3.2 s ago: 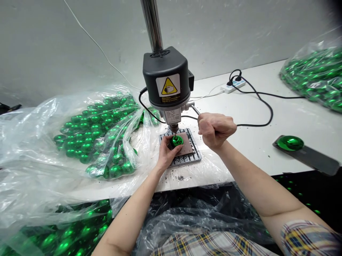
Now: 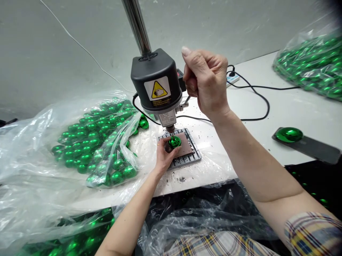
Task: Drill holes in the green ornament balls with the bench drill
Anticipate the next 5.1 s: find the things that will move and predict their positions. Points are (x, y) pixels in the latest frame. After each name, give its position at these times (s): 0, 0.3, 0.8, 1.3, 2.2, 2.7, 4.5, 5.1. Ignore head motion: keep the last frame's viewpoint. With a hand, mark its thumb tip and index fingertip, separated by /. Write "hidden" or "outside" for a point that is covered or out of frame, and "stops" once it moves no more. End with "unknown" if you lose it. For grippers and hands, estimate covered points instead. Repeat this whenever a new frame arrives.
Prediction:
drill press feed lever: (188, 99) (187, 101) (188, 108) (189, 112) (187, 100) (183, 100) (187, 101) (187, 105)
green ornament ball: (168, 140) (175, 143) (176, 143) (176, 143) (197, 209) hidden hidden hidden
green ornament ball: (144, 124) (144, 124) (144, 124) (144, 124) (144, 124) (140, 125) hidden (175, 144)
right hand: (192, 30)/(189, 83) (188, 38)/(190, 88) (191, 96)/(200, 122) (192, 121)/(205, 135) (187, 33)/(186, 81) (180, 47)/(185, 82) (183, 45)/(189, 87) (185, 69)/(194, 102)

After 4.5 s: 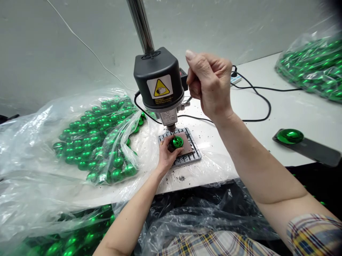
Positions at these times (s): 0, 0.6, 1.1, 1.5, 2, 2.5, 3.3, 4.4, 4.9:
drill press feed lever: (189, 100) (190, 103) (190, 108) (191, 111) (188, 97) (186, 97) (187, 93) (191, 96) (190, 98)
green ornament ball: hidden (176, 142) (176, 142) (176, 142) (182, 176) hidden hidden hidden hidden
green ornament ball: hidden hidden hidden hidden hidden hidden (139, 119) (172, 141) (176, 141)
right hand: (187, 43)/(191, 86) (188, 67)/(196, 101) (197, 97)/(199, 124) (198, 122)/(201, 138) (184, 9)/(184, 68) (176, 37)/(185, 74) (180, 35)/(184, 75) (184, 19)/(189, 74) (183, 24)/(190, 77)

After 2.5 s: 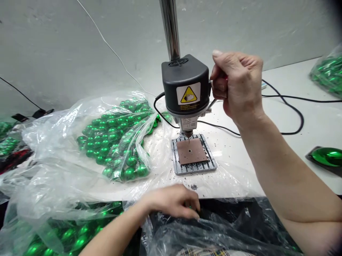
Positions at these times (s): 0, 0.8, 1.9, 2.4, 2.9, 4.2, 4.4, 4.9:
drill press feed lever: (213, 103) (215, 100) (220, 103) (219, 105) (217, 113) (214, 105) (214, 107) (216, 104)
green ornament ball: hidden (154, 121) (187, 146) (190, 146) (191, 146) (201, 222) hidden hidden
left hand: (196, 213)/(198, 207) (160, 123)/(156, 117) (190, 147)/(182, 140) (194, 152)/(186, 142) (194, 152)/(187, 142) (203, 238)/(204, 214) (204, 234)/(204, 210) (209, 253)/(215, 231)
right hand: (212, 44)/(215, 80) (217, 42)/(213, 81) (229, 28)/(220, 80) (226, 32)/(221, 84) (231, 98)/(226, 125) (218, 50)/(216, 79) stops

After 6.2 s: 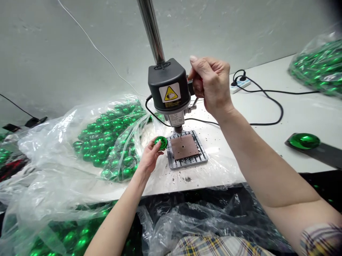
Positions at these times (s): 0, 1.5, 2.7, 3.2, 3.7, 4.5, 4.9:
green ornament ball: (160, 143) (183, 142) (196, 182) (188, 203) hidden hidden hidden
green ornament ball: hidden hidden hidden hidden hidden (149, 131) (158, 142)
left hand: (162, 142)/(161, 138) (188, 146)/(179, 139) (202, 189)/(199, 176) (203, 233)/(200, 213) (145, 138)/(147, 135) (146, 128)/(148, 125) (154, 138)/(157, 136)
right hand: (197, 39)/(193, 81) (198, 82)/(200, 106) (193, 44)/(189, 72) (189, 58)/(187, 73) (189, 60)/(186, 74) (191, 55)/(189, 75) (193, 53)/(189, 75)

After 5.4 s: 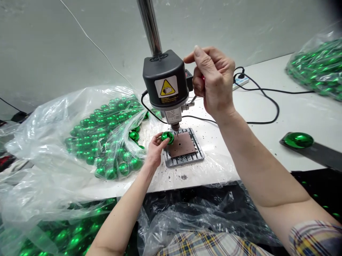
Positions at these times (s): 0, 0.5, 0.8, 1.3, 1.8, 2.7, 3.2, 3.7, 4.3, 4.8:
green ornament ball: (168, 138) (173, 137) (176, 138) (179, 140) (179, 141) (181, 153) (197, 208) hidden hidden hidden
green ornament ball: (134, 137) (134, 137) (134, 137) (134, 137) (134, 137) (134, 137) (134, 137) (145, 137) (157, 138) (174, 139)
left hand: (169, 139)/(162, 133) (176, 141)/(169, 134) (181, 143)/(173, 135) (184, 144)/(176, 137) (184, 145)/(176, 137) (188, 159)/(179, 151) (197, 222)/(206, 211) (141, 135)/(138, 130) (154, 133)/(153, 135) (177, 141)/(167, 138)
right hand: (206, 26)/(188, 66) (203, 31)/(189, 67) (210, 27)/(189, 67) (194, 46)/(189, 69) (197, 87)/(195, 89) (184, 46)/(186, 55) (188, 52)/(186, 57) (187, 55)/(184, 58) (185, 52)/(185, 60) (184, 46)/(185, 60)

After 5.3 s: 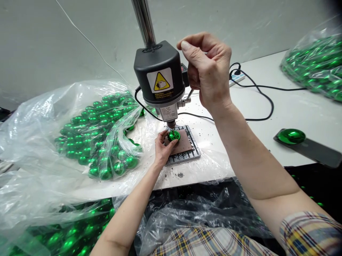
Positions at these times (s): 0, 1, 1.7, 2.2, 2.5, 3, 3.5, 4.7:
drill press feed lever: (191, 93) (189, 101) (191, 104) (189, 96) (190, 93) (188, 95) (188, 94) (190, 91)
green ornament ball: (174, 136) (175, 139) (175, 138) (175, 139) (186, 177) hidden hidden hidden
left hand: (177, 139)/(168, 131) (180, 141)/(172, 136) (180, 141)/(172, 136) (180, 140)/(171, 136) (194, 184)/(187, 170) (193, 220)/(200, 208) (139, 137)/(133, 137) (172, 139)/(166, 132)
right hand: (179, 33)/(181, 51) (189, 69)/(187, 73) (195, 108)/(195, 102) (185, 52)/(186, 57) (178, 42)/(181, 48) (179, 52)/(180, 50) (182, 52)/(180, 50) (172, 37)/(176, 48)

